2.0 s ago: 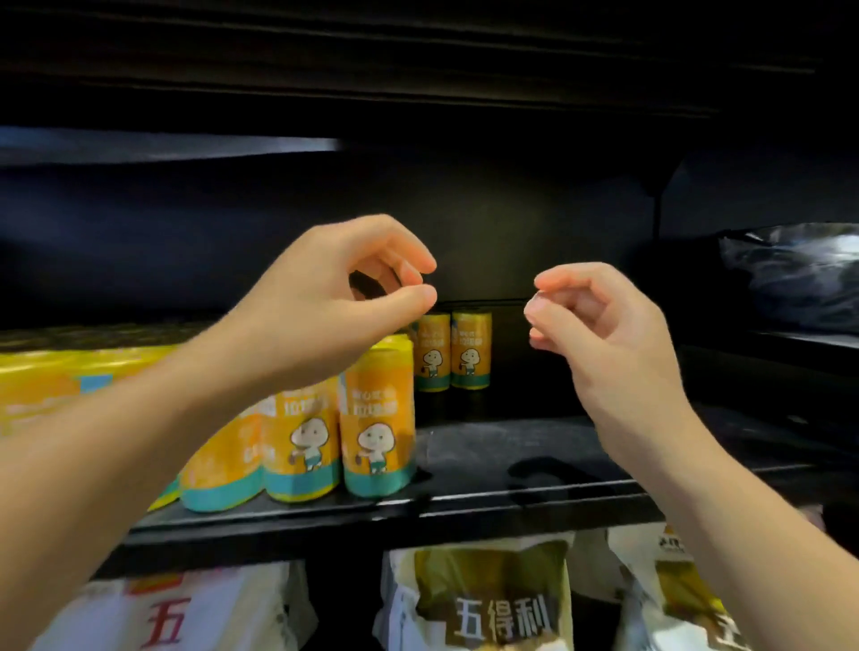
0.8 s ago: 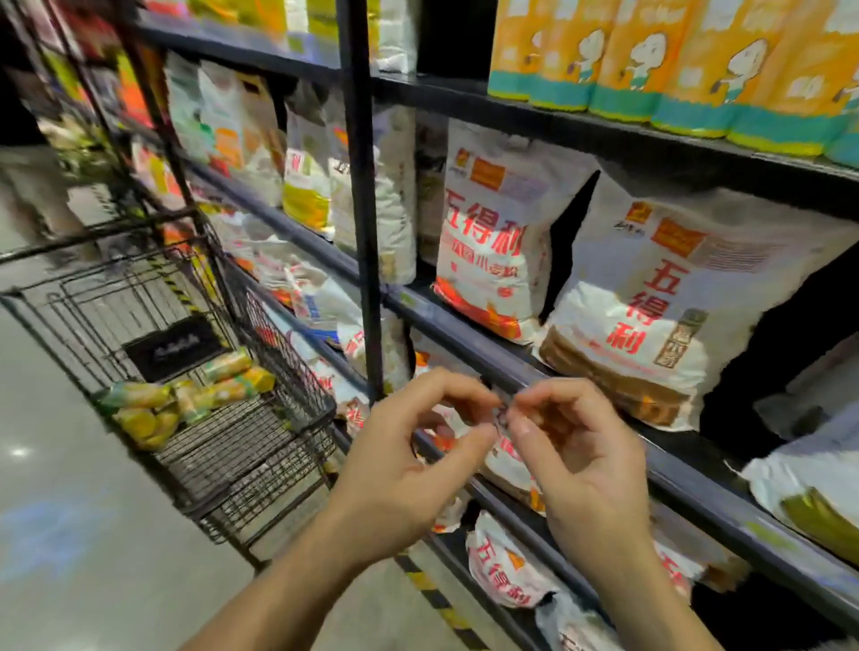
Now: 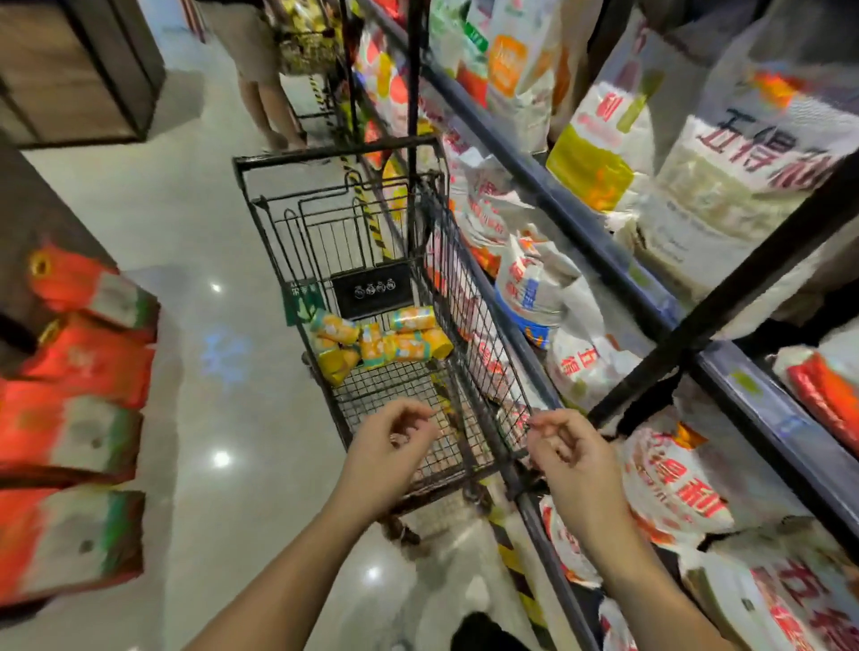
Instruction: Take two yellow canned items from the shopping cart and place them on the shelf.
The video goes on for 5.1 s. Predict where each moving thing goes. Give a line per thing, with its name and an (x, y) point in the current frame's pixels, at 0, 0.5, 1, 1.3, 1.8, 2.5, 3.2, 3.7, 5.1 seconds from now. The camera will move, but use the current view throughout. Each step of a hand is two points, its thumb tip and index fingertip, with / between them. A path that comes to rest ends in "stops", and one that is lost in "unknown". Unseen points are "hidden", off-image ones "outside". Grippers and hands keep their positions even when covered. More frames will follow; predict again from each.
yellow cylindrical roll with cartoon label: (336, 328) (336, 328) (336, 328) (336, 328) (341, 331) (346, 322) (362, 314) (390, 283) hidden
yellow cylindrical roll with cartoon label: (405, 348) (405, 348) (405, 348) (405, 348) (401, 347) (409, 352) (427, 327) (472, 304) hidden
left hand: (433, 426)/(439, 418) (400, 328)/(396, 325) (370, 323)/(361, 324) (360, 324)/(344, 316) (337, 331)/(343, 309) (362, 322)/(337, 313) (375, 305)/(370, 299) (402, 257)/(398, 258) unknown
right hand: (523, 435)/(523, 429) (453, 337)/(452, 326) (418, 332)/(422, 319) (412, 354)/(412, 335) (413, 355)/(404, 334) (398, 353)/(412, 346) (414, 318)/(420, 319) (457, 294)/(461, 288) unknown

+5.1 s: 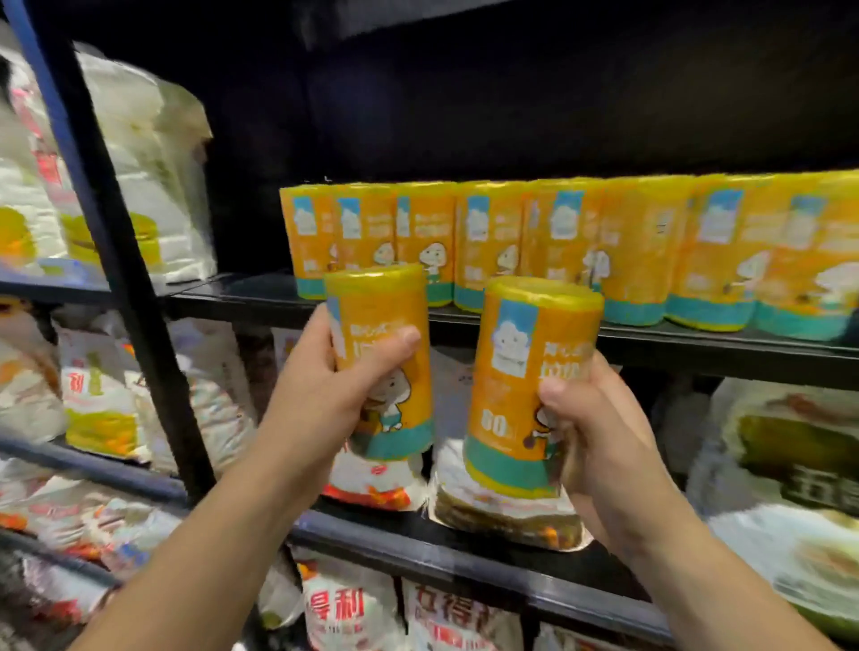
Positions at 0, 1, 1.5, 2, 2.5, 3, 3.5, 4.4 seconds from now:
yellow cylindrical roll with cartoon label: (383, 362) outside outside outside (818, 208) (791, 229) (791, 228) outside
yellow cylindrical roll with cartoon label: (532, 387) outside outside outside outside outside outside outside
left hand: (416, 342)/(393, 306) outside outside outside outside/(815, 160) (829, 212)/(793, 179) (832, 212)/(786, 188) outside
right hand: (529, 408)/(519, 344) outside outside outside outside (846, 224)/(852, 209) (842, 223)/(845, 207) outside

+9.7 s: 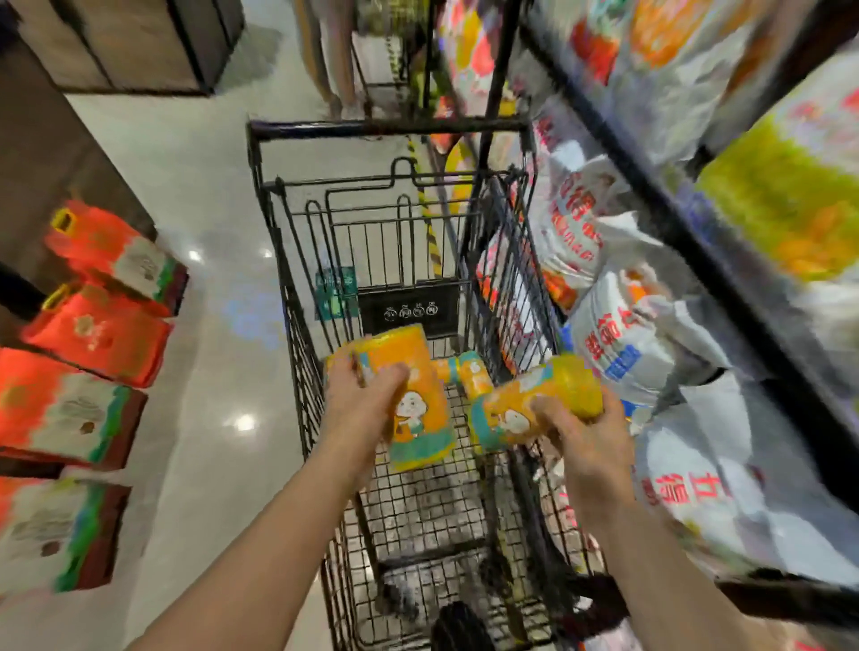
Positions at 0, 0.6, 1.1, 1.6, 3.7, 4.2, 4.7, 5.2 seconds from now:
yellow cylindrical roll with cartoon label: (407, 397) (749, 513) hidden hidden hidden hidden hidden hidden
yellow cylindrical roll with cartoon label: (537, 401) outside hidden hidden hidden hidden hidden hidden
left hand: (402, 369)/(389, 354) outside/(829, 352) unknown

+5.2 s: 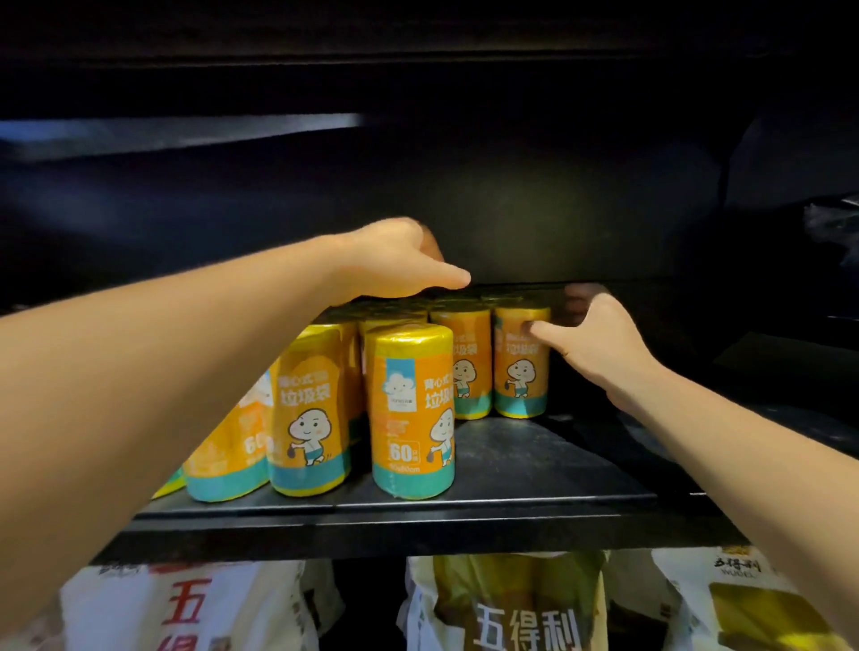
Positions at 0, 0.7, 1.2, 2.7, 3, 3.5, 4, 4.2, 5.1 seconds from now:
left hand: (470, 270)/(441, 265) (227, 398)/(238, 400) outside unknown
right hand: (525, 322)/(561, 294) (285, 468)/(292, 442) outside outside outside outside outside outside unknown

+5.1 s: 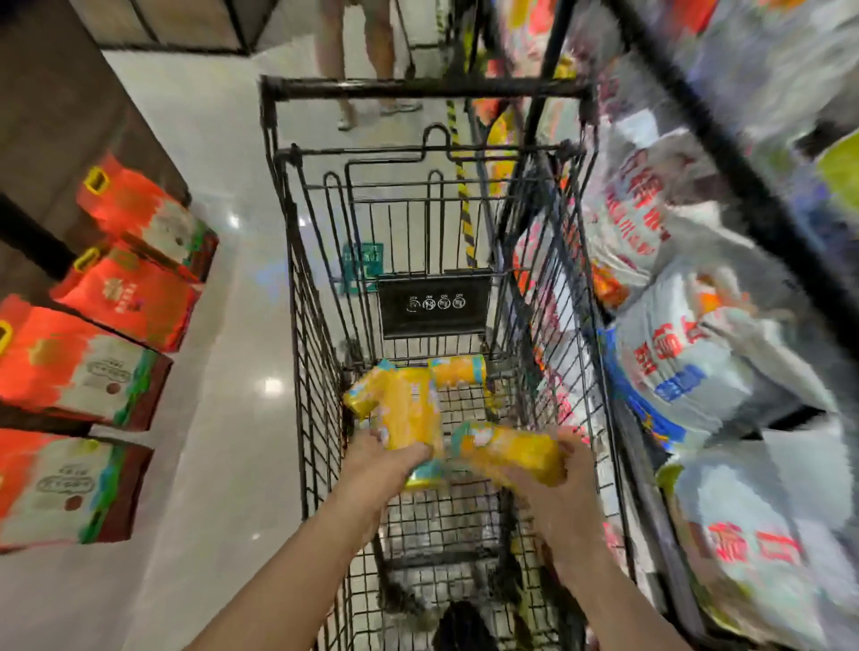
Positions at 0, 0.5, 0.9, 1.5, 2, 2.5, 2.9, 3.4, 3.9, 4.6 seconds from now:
yellow cylindrical roll with cartoon label: (409, 427) outside hidden hidden hidden hidden hidden hidden hidden hidden
yellow cylindrical roll with cartoon label: (510, 452) outside hidden hidden hidden hidden hidden hidden hidden hidden
left hand: (443, 451)/(407, 431) outside unknown
right hand: (494, 463)/(543, 429) outside unknown

